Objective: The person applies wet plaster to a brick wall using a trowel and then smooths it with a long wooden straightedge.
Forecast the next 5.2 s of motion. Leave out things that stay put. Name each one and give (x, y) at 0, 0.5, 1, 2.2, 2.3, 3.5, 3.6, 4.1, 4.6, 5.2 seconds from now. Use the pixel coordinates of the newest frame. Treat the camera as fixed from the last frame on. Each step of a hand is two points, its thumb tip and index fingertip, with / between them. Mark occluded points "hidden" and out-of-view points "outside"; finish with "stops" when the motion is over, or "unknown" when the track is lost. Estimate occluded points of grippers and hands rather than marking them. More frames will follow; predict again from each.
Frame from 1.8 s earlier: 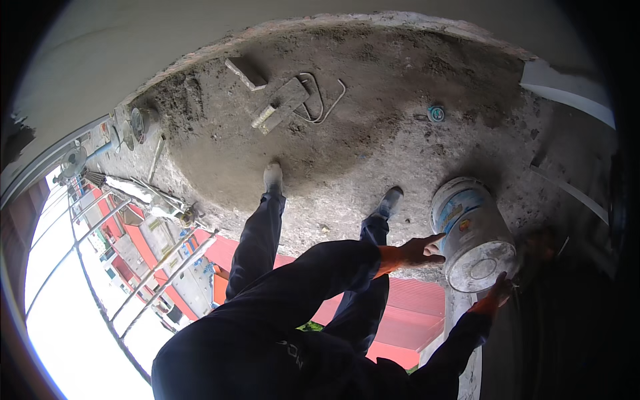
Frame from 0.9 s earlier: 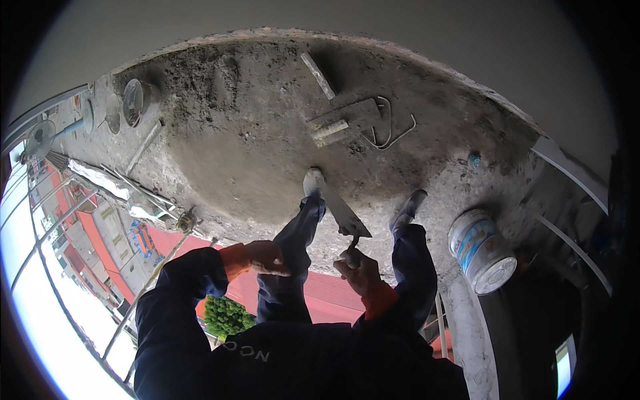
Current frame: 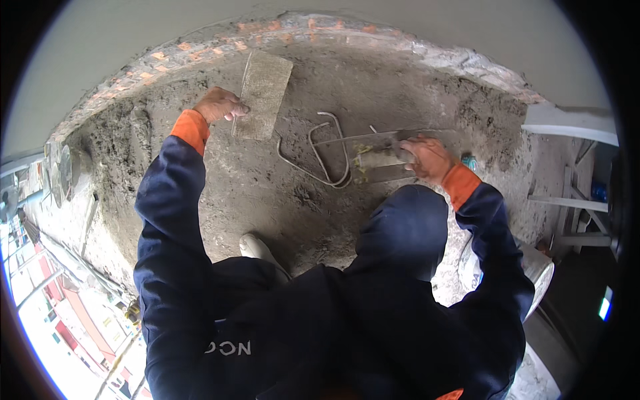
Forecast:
pointed trowel with wooden handle: (378, 137) (486, 224) (476, 167) (500, 157) (527, 188) (508, 168) (505, 162) (506, 146) (515, 136) (523, 126)
rectangular wooden float: (262, 95) (457, 211) stops
plastering float with thick handle: (390, 160) (457, 248) stops
bunch of bent metal rod clamps: (320, 155) (320, 155) (312, 149) (320, 113) (299, 115) (265, 107) (266, 114) (275, 117) (268, 112) (254, 110)
left hand: (248, 109)/(242, 109) (408, 194)/(404, 178) (341, 177)/(332, 172) (325, 96)/(327, 89) (305, 97)/(305, 92) (260, 91)/(256, 94) (261, 98)/(256, 101) (274, 110)/(269, 111) (264, 96)/(258, 98) (247, 90)/(237, 92)
right hand: (410, 167)/(401, 146) (470, 256)/(483, 252) (465, 181)/(475, 174) (493, 181)/(496, 181) (509, 195)/(512, 199) (504, 181)/(506, 183) (503, 176)/(501, 179) (497, 156)/(501, 157) (507, 150)/(512, 148) (516, 148)/(516, 147)

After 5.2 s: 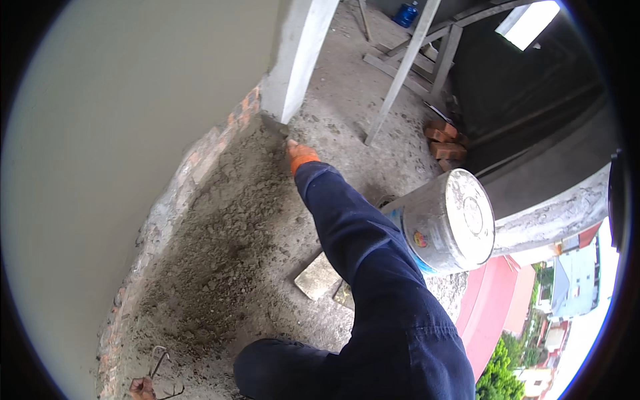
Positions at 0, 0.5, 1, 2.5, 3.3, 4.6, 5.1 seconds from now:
pointed trowel with wooden handle: (276, 128) (273, 137) (282, 183) (262, 184) (242, 203) (261, 171) (232, 278)
bunch of bent metal rod clamps: (163, 373) (160, 364) (156, 371) (160, 373) (163, 372) outside outside
left hand: (144, 377)/(143, 383) (148, 373)/(147, 379) (137, 373)/(136, 378) (145, 377)/(144, 381) (147, 375)/(147, 379) outside outside
right hand: (295, 151)/(295, 148) (289, 165)/(290, 156) (305, 207)/(301, 193) (281, 212)/(279, 201) (263, 226)/(257, 210) (288, 201)/(290, 194) (261, 297)/(256, 281)

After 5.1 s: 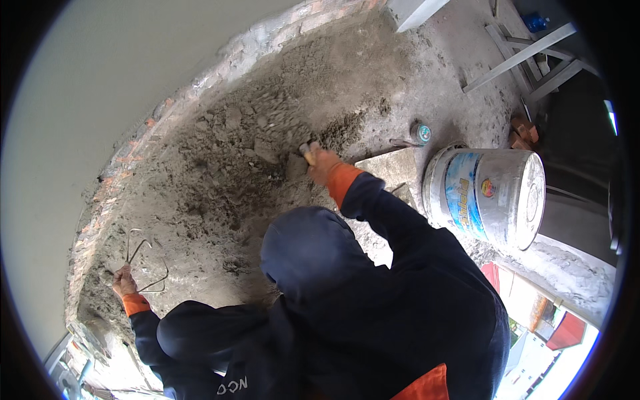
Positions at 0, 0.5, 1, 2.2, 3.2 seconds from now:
pointed trowel with wooden handle: (290, 137) (361, 50) (324, 84) (249, 194) (202, 164)
bunch of bent metal rod clamps: (145, 262) (145, 273) (141, 268) (142, 278) (144, 301)
left hand: (125, 264)/(125, 269) (125, 274)/(126, 278) (122, 265)/(122, 268) (120, 277)/(120, 281) (125, 306)/(127, 309)
right hand: (311, 168)/(313, 151) (353, 75)/(361, 74) (332, 114)/(339, 102) (277, 226)/(281, 206) (236, 198)/(233, 178)

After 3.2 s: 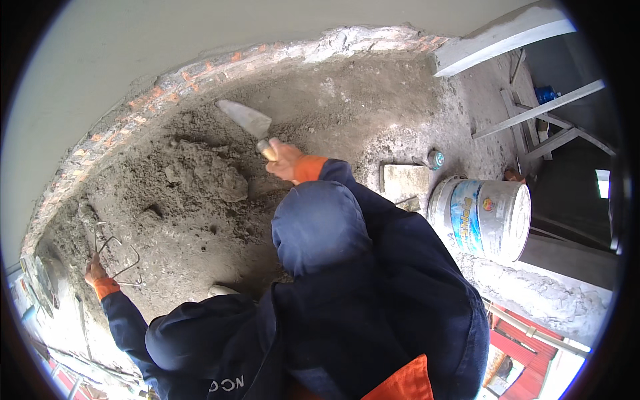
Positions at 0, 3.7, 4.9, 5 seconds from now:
pointed trowel with wooden handle: (250, 122) (316, 138) (212, 209) (201, 194)
bunch of bent metal rod clamps: (117, 254) (120, 272) (106, 245) (106, 243)
left hand: (94, 253)/(95, 256) (95, 267)/(95, 267) (95, 261)/(96, 262) (96, 261)/(96, 262)
right hand: (272, 164)/(272, 147) (289, 160)/(289, 164) (206, 240)/(224, 217) (205, 236)/(221, 211)

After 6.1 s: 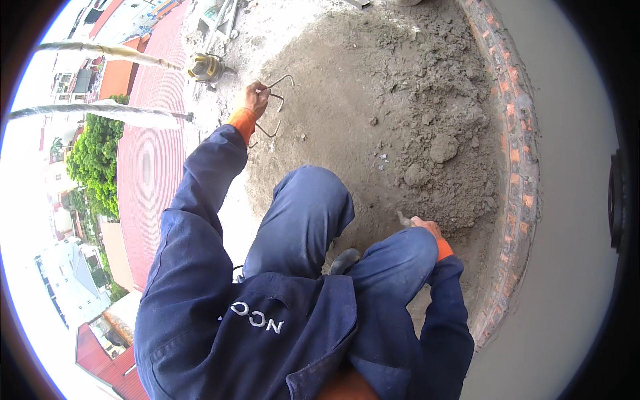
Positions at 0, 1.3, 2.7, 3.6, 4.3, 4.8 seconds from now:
pointed trowel with wooden handle: (402, 216) (345, 32) (382, 48) (421, 30) (384, 20) (423, 61)
bunch of bent metal rod clamps: (272, 105) (230, 17) (243, 12) stops
wooden straightedge: (356, 3) (356, 3) outside hidden hidden hidden
left hand: (271, 91)/(268, 90) (226, 21)/(226, 20) (205, 27)/(200, 26) outside outside outside
right hand: (409, 228)/(414, 225) (347, 56)/(357, 49) (386, 69)/(398, 68) (408, 44)/(422, 48) (367, 30)/(369, 35) (414, 67)/(420, 72)

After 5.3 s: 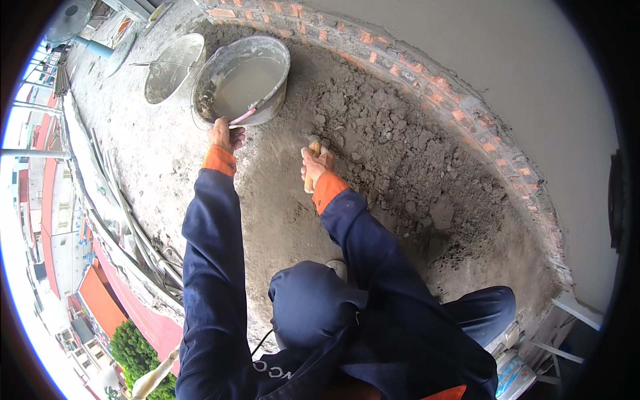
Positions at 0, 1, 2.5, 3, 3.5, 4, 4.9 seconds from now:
pointed trowel with wooden handle: (312, 135) (379, 151) (331, 130) (342, 138) (335, 127) (363, 155) (362, 146)
left hand: (227, 119)/(237, 122) (226, 115)/(235, 117) (221, 115)/(234, 118) (222, 113)/(234, 116) (222, 116)/(233, 118) (219, 108)/(235, 117) (230, 173)/(220, 164)
right hand: (302, 151)/(309, 155) (370, 168)/(372, 173) (329, 161)/(340, 148) (355, 166)/(358, 152) (343, 153)/(352, 140) (362, 198)/(362, 188) (368, 191)/(377, 172)

